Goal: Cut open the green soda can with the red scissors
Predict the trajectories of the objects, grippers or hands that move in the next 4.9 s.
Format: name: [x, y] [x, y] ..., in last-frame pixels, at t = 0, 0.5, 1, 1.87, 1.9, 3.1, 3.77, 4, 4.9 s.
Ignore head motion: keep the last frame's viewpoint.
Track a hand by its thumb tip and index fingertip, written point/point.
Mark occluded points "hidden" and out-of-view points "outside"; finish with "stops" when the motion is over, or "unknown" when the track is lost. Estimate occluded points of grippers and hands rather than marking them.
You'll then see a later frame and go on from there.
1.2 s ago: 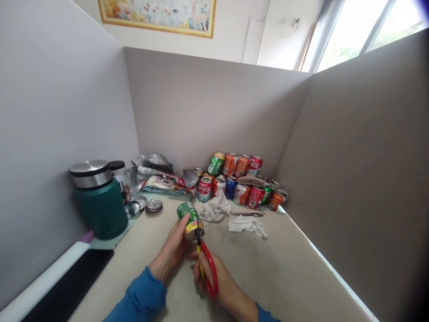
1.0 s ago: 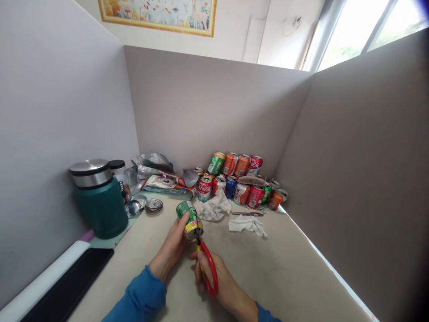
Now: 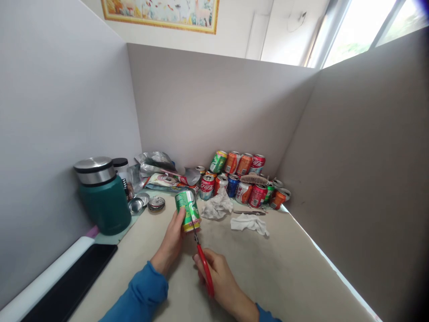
green soda can: [188, 210] [189, 216] [192, 219] [193, 218] [193, 218] [191, 209] stops
left hand: [185, 208]/[189, 205] [187, 208]/[195, 214] [189, 210]/[201, 220] [192, 211]/[198, 216] [191, 211]/[198, 216] [187, 208]/[194, 209] [190, 210]/[197, 213] stops
right hand: [194, 253]/[197, 268] [200, 251]/[192, 259] [203, 256]/[192, 256] [198, 249]/[198, 270] [198, 249]/[198, 270] [195, 252]/[199, 268] stops

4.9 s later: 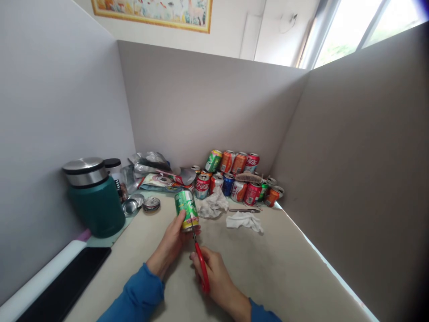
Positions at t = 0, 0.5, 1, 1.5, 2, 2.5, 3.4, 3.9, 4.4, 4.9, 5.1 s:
left hand: [186, 211]/[193, 216] [186, 211]/[192, 214] [185, 211]/[191, 215] [188, 211]/[196, 220] [188, 211]/[196, 221] [189, 211]/[197, 222] [180, 207]/[186, 207] [186, 210]/[189, 209] [187, 213]/[198, 217] [188, 212]/[197, 218] [188, 212]/[196, 219]
right hand: [189, 252]/[195, 267] [189, 252]/[195, 266] [193, 248]/[192, 263] [198, 247]/[188, 258] [197, 253]/[188, 255] [193, 250]/[191, 264] [188, 254]/[193, 266] [189, 253]/[192, 266] [188, 253]/[195, 261] [192, 252]/[189, 257] [193, 256]/[189, 255]

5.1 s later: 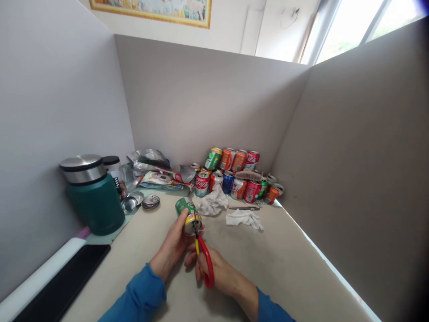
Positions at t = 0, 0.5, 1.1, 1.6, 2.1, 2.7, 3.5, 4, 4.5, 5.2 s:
green soda can: [188, 216] [186, 210] [183, 206] [190, 211] [190, 212] [191, 215] [192, 215] [185, 209] [191, 215] [186, 208]
left hand: [188, 209]/[195, 217] [190, 209]/[189, 207] [185, 208]/[180, 198] [188, 210]/[195, 213] [189, 209]/[196, 215] [190, 210]/[198, 217] [190, 210]/[199, 218] [187, 208]/[189, 210] [188, 209]/[199, 220] [188, 208]/[188, 208]
right hand: [193, 253]/[188, 252] [197, 245]/[191, 260] [191, 248]/[193, 263] [191, 246]/[195, 260] [193, 246]/[193, 260] [190, 248]/[193, 259] [188, 250]/[194, 261] [190, 248]/[189, 261] [188, 253]/[186, 256] [193, 248]/[189, 262]

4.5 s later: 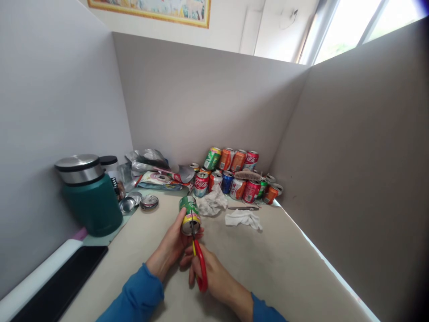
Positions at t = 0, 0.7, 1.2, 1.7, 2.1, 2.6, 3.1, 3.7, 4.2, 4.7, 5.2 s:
green soda can: [190, 216] [184, 208] [190, 215] [187, 204] [186, 204] stops
black smartphone: [64, 283] [64, 283] [64, 283] [64, 283] [45, 301] [45, 305] [70, 304] [66, 305] [69, 310] [69, 308] [70, 302]
left hand: [186, 209]/[198, 220] [187, 208]/[186, 209] [187, 210]/[197, 220] [182, 210]/[177, 205] [69, 292]/[53, 284] outside [78, 317]/[56, 285] [90, 292]/[66, 265] [72, 299]/[60, 266] [86, 302]/[76, 262] [94, 288]/[81, 257]
right hand: [186, 254]/[185, 257] [192, 249]/[188, 263] [191, 248]/[190, 261] [193, 247]/[191, 259] [192, 248]/[189, 258] stops

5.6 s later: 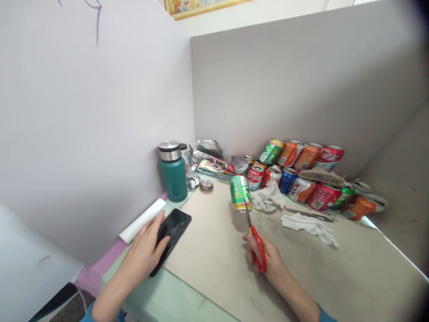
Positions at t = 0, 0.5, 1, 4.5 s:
left hand: [166, 233]/[163, 211] [146, 247]/[171, 219] [148, 234]/[154, 214] [245, 187]/[247, 191]

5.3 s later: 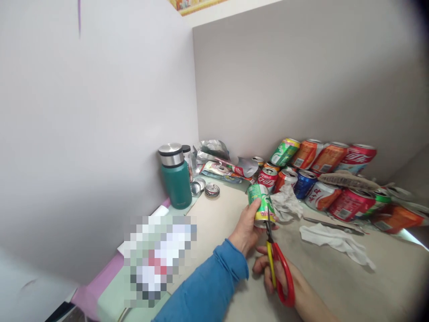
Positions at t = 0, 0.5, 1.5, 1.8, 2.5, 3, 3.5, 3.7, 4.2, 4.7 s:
right hand: [270, 255]/[255, 250] [263, 254]/[256, 250] [264, 254]/[256, 250] [265, 253]/[256, 251] [264, 252]/[256, 252] [265, 252]/[259, 256] [266, 252]/[260, 257] [264, 252]/[263, 260] [261, 253]/[260, 259] [260, 254]/[261, 259]

